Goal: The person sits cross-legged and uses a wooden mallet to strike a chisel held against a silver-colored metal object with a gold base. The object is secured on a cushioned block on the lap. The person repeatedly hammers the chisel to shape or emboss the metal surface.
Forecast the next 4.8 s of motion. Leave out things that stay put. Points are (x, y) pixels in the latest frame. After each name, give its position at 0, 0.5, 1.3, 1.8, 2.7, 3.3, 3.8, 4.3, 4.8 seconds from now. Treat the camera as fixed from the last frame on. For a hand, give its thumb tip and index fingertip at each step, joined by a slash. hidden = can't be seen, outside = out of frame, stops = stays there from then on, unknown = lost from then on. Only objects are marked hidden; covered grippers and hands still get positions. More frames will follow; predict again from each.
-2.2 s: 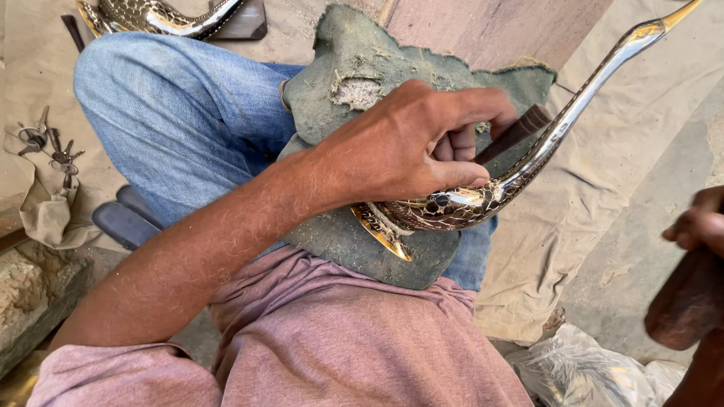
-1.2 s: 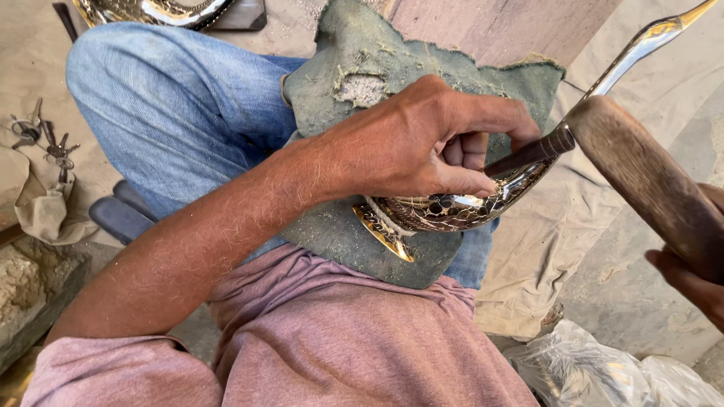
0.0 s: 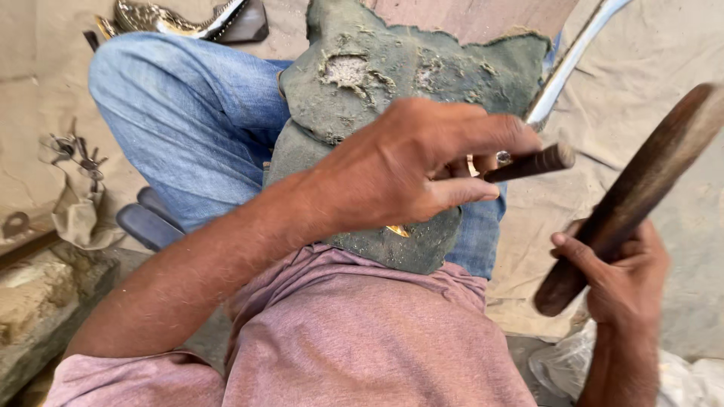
wooden mallet: (633, 194) (645, 261) (591, 233) (649, 259) (586, 224) (598, 241) (589, 218) (641, 289) (623, 246)
dark metal chisel: (527, 165) (529, 187) (529, 202) (533, 203) (531, 201) (529, 201) stops
left hand: (499, 196)/(547, 139) (483, 197)/(538, 173) (477, 188)/(539, 182) (480, 189)/(538, 182) (490, 199)/(537, 184) (485, 199)/(535, 185) (483, 198)/(534, 178) (485, 194)/(538, 178) (483, 196)/(532, 180)
right hand: (569, 234)/(600, 215) (554, 278)/(575, 271) (595, 267)/(617, 262) (587, 257)/(607, 256) (585, 254)/(611, 247) (583, 259)/(610, 249) (588, 259)/(606, 253) (599, 258)/(635, 252) (592, 254)/(623, 239)

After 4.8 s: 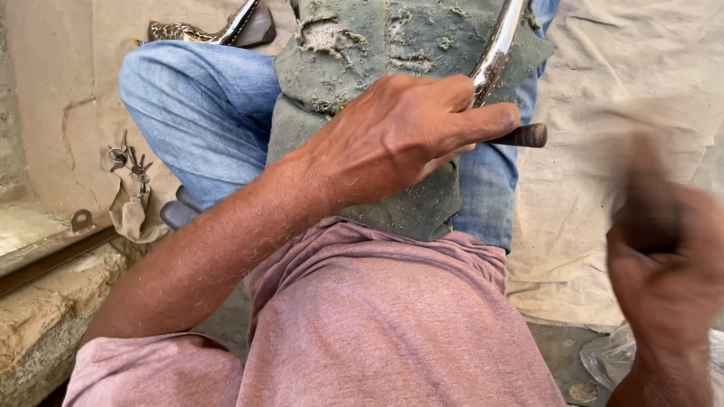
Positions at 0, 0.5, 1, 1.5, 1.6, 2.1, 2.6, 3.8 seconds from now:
wooden mallet: (647, 192) (687, 218) (668, 205) (633, 192) (680, 243) (647, 163) (638, 160) (684, 214)
dark metal chisel: (512, 136) (515, 134) (512, 138) (498, 154) (502, 137) (494, 113) (505, 130) (513, 125)
left hand: (470, 145)/(513, 116) (467, 143)/(512, 112) (468, 144)/(515, 116) (461, 145)/(507, 126) (468, 152)/(499, 121) (465, 141)/(500, 88) (466, 147)/(506, 111) (470, 141)/(518, 99)
right hand: (614, 207)/(645, 183) (619, 207)/(652, 191) (616, 212)/(647, 196) (607, 211)/(627, 205) (603, 215)/(635, 208) (616, 221)/(651, 208) (636, 212)/(664, 193) (619, 200)/(663, 172)

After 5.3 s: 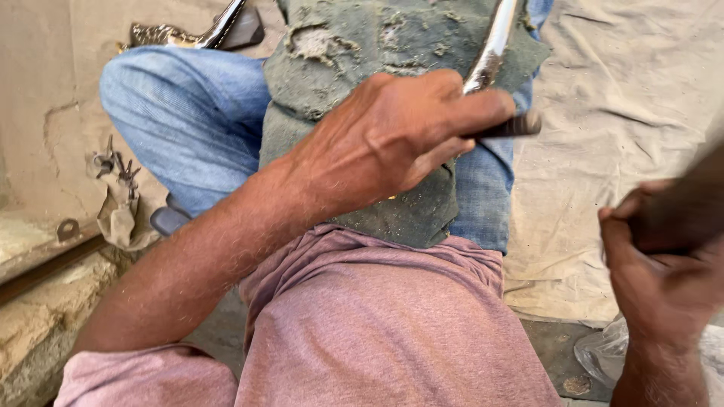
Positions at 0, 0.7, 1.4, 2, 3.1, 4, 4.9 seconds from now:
wooden mallet: (684, 206) (692, 204) (654, 205) (532, 192) (670, 198) outside (701, 120)
dark metal chisel: (505, 127) (507, 128) (412, 106) (460, 228) (467, 257) (447, 69) (460, 80)
left hand: (471, 152)/(512, 106) (465, 148)/(509, 110) (430, 148)/(438, 100) (430, 219)/(442, 210) (438, 257)/(442, 241) (434, 120)/(451, 66) (437, 127)/(458, 62)
right hand: (615, 218)/(645, 204) (625, 221)/(652, 199) (570, 218)/(600, 198) (489, 238)/(511, 200) (517, 252)/(580, 193) (633, 156)/(686, 79) outside

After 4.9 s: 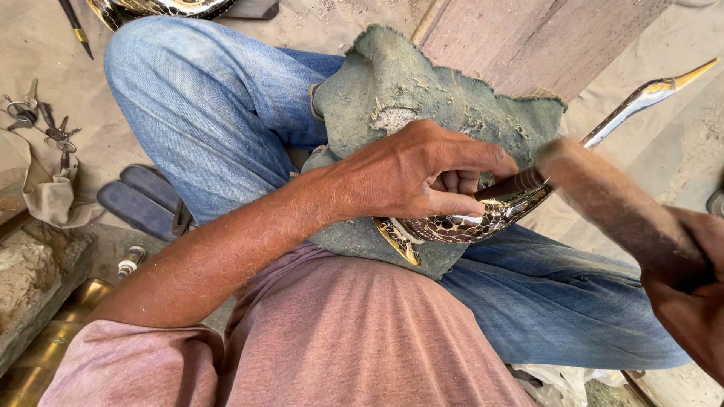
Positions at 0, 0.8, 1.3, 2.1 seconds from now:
wooden mallet: (624, 213) (638, 216) (681, 251) (665, 188)
left hand: (480, 214)/(514, 170) (481, 215)/(520, 181) (485, 217)/(525, 181) (483, 211)/(515, 178)
right hand: (640, 257)/(650, 240) (628, 252)/(639, 250) (628, 248)/(659, 222) (626, 246)/(646, 226)

